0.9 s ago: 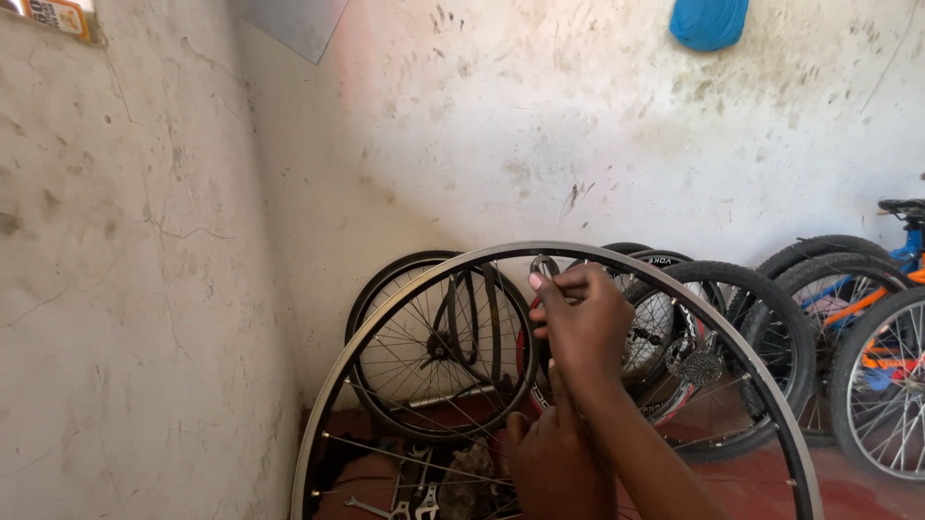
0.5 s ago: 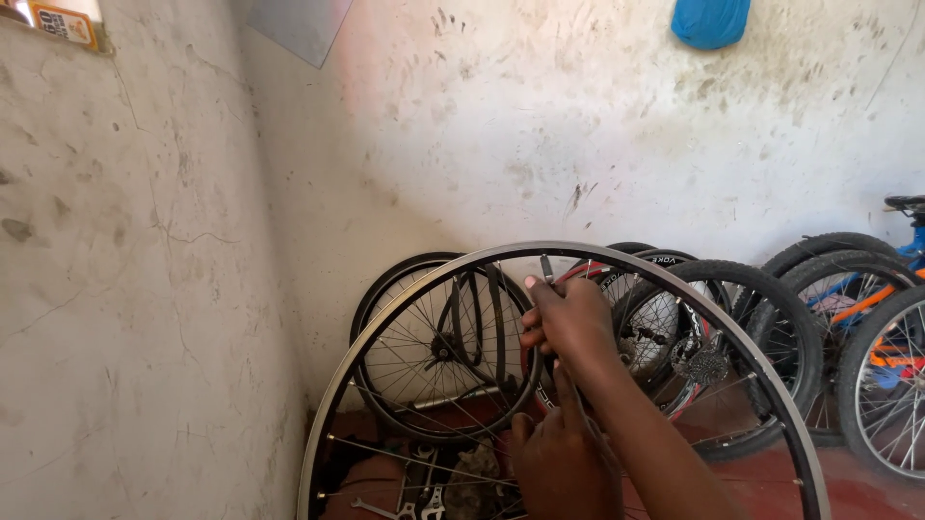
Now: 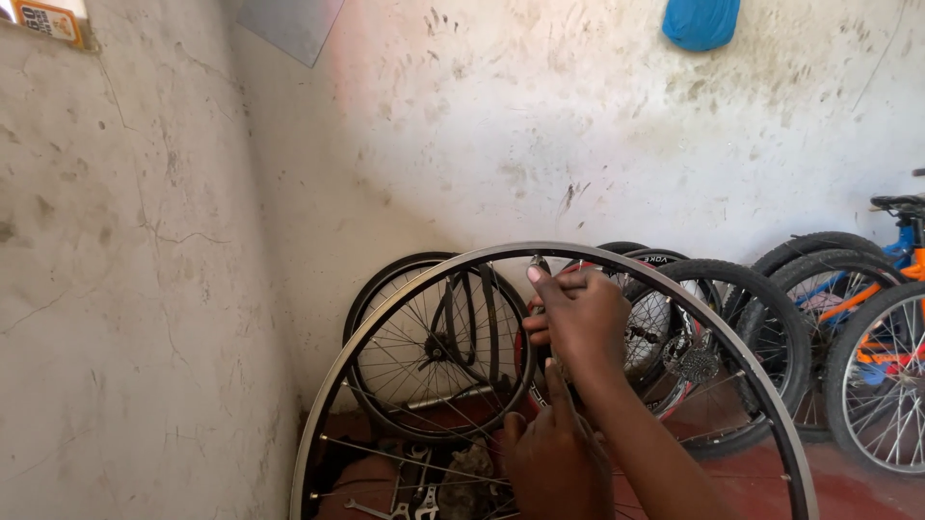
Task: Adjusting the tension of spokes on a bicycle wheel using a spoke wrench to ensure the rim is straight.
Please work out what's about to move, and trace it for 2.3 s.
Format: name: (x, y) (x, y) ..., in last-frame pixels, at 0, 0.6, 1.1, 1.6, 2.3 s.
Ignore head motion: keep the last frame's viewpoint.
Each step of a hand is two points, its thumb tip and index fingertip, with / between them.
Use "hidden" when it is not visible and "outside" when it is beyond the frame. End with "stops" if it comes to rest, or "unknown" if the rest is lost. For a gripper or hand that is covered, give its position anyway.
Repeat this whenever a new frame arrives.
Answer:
left hand: (589, 423)/(547, 366) (590, 422)/(555, 380) (585, 428)/(548, 368) (591, 425)/(570, 410) (590, 424)/(561, 383)
right hand: (536, 277)/(550, 292) (529, 286)/(543, 288) (538, 278)/(535, 306) (536, 275)/(548, 301) (531, 291)/(547, 295)

